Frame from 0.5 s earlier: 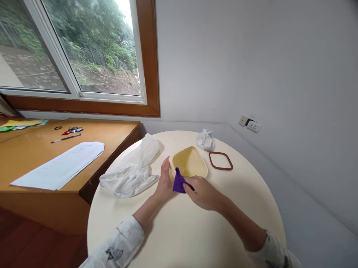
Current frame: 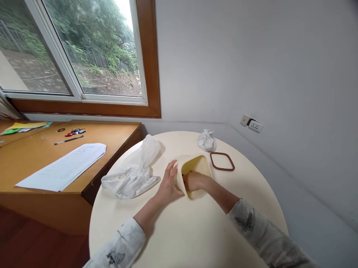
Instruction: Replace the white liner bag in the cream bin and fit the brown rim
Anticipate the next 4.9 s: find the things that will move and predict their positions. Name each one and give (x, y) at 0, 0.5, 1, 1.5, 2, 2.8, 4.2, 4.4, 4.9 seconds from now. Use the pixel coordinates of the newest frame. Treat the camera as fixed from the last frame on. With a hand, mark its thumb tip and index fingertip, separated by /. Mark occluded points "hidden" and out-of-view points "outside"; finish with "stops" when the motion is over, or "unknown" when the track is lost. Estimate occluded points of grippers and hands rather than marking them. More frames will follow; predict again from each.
cream plastic bin: (195, 175) (194, 173) (192, 165) (191, 166) (191, 170) (184, 164) hidden (183, 167) (185, 168)
purple cloth: (185, 179) (194, 191) (187, 180) (183, 179) (182, 176) (223, 178) (199, 167) (217, 156) (204, 148)
left hand: (186, 189)/(178, 165) (186, 190)/(179, 158) (183, 182)/(172, 157) (183, 181)/(172, 161) (184, 184)/(174, 162) (185, 181)/(169, 156) unknown
right hand: (185, 186)/(185, 187) (201, 190)/(204, 198) (193, 184)/(191, 183) (187, 181)/(182, 185) (183, 180)/(185, 178) (229, 174)/(227, 168) (201, 165)/(199, 173) (219, 150)/(216, 152) (210, 140)/(206, 139)

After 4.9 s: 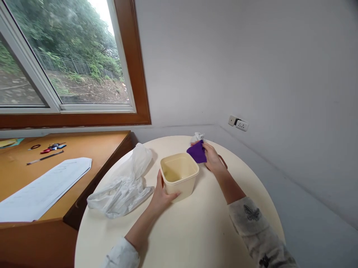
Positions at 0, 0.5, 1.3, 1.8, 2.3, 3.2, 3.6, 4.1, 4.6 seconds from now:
cream plastic bin: (180, 176) (176, 173) (170, 161) stops
purple cloth: (197, 153) (213, 176) (208, 165) (207, 190) (186, 219) (178, 184) (170, 206) (190, 212) (178, 188)
brown square rim: (222, 162) (222, 162) (216, 164) (209, 187) (184, 209) (181, 209) (180, 207) (179, 205) (183, 209)
left hand: (180, 191)/(161, 167) (178, 187)/(159, 166) (173, 188)/(174, 183) (177, 183)/(176, 176) (183, 194)/(183, 187) (168, 182)/(179, 182) (173, 185)/(174, 192) (174, 186)/(179, 183) (174, 185)/(180, 184)
right hand: (202, 144)/(198, 144) (212, 161)/(206, 164) (211, 174)/(208, 170) (207, 196)/(207, 195) (189, 223)/(188, 227) (176, 194)/(169, 187) (172, 215)/(166, 220) (198, 213)/(196, 219) (186, 190)/(178, 185)

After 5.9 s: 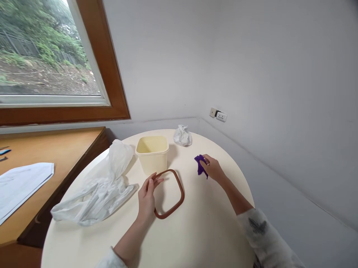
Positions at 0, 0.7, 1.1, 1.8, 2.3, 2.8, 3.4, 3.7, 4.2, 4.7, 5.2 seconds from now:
brown square rim: (168, 194) (169, 194) (173, 194) (200, 162) (202, 166) (201, 168) (196, 172) stops
loose white liner bag: (100, 191) (100, 191) (100, 191) (100, 191) (100, 191) (103, 192) (130, 205) (141, 201) (173, 202) (176, 187) (165, 205)
left hand: (152, 178)/(156, 173) (153, 178)/(157, 174) (156, 178)/(161, 172) (159, 179)/(165, 174) (162, 192)/(165, 195) (105, 227)/(111, 199) (131, 203)/(138, 202) (148, 189)/(153, 180) (158, 228)/(155, 170) (119, 209)/(121, 213) (118, 218)/(124, 215)
right hand: (202, 161)/(199, 162) (197, 169)/(194, 166) (190, 191)/(186, 177) (211, 166)/(212, 160) (213, 165)/(216, 160) (209, 167)/(210, 163) (170, 200)/(166, 184) (164, 204)/(150, 182) (176, 189)/(172, 183) (195, 169)/(194, 165) (184, 194)/(183, 179)

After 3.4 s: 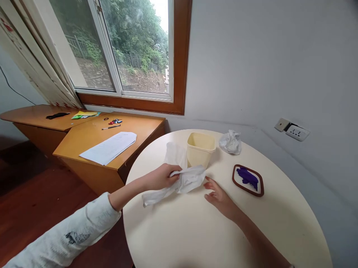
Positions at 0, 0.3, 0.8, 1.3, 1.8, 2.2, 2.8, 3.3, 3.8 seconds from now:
loose white liner bag: (176, 179) (186, 179) (211, 196) (214, 185) (201, 194) (198, 195) (192, 196) (196, 195) (192, 193)
left hand: (179, 177)/(183, 179) (195, 172)/(199, 168) (194, 207)/(202, 161) (167, 178)/(168, 182) (167, 183)/(171, 184) (172, 188)/(173, 178) (186, 218)/(189, 179) (176, 193)/(182, 186) (174, 189)/(176, 190)
right hand: (206, 193)/(205, 178) (205, 191)/(195, 169) (216, 186)/(212, 179) (240, 177)/(239, 173) (222, 195)/(224, 181) (226, 199)/(225, 200) (192, 203)/(191, 176) (209, 195)/(205, 185) (209, 197)/(199, 193)

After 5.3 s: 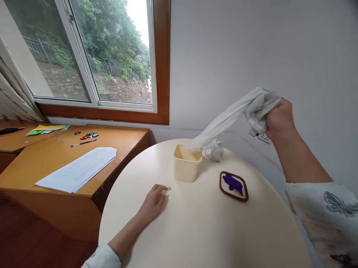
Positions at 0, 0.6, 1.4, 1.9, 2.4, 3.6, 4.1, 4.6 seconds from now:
cream plastic bin: (187, 163) (187, 163) (194, 176) (197, 184) (197, 184) (197, 184) (196, 180) (197, 178)
loose white liner bag: (241, 112) (202, 144) (205, 151) (207, 156) (205, 163) (192, 190) (198, 191) (196, 188)
left hand: (165, 195)/(169, 191) (165, 191)/(169, 182) (175, 171)/(182, 170) (198, 153)/(195, 154) (175, 153)/(180, 151) (175, 183)/(174, 179) (191, 191)/(170, 161) (180, 183)/(176, 159)
right hand: (256, 107)/(257, 101) (212, 139)/(200, 134) (211, 145)/(208, 148) (201, 150)/(197, 147) (224, 162)/(218, 160) unknown

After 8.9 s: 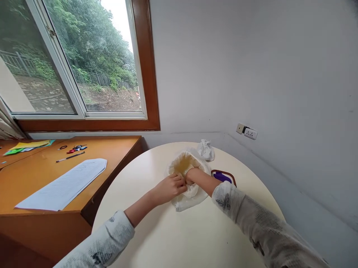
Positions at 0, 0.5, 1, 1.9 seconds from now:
left hand: (182, 187)/(182, 191) (186, 190)/(185, 194) (183, 189)/(184, 192) (185, 177)/(184, 179)

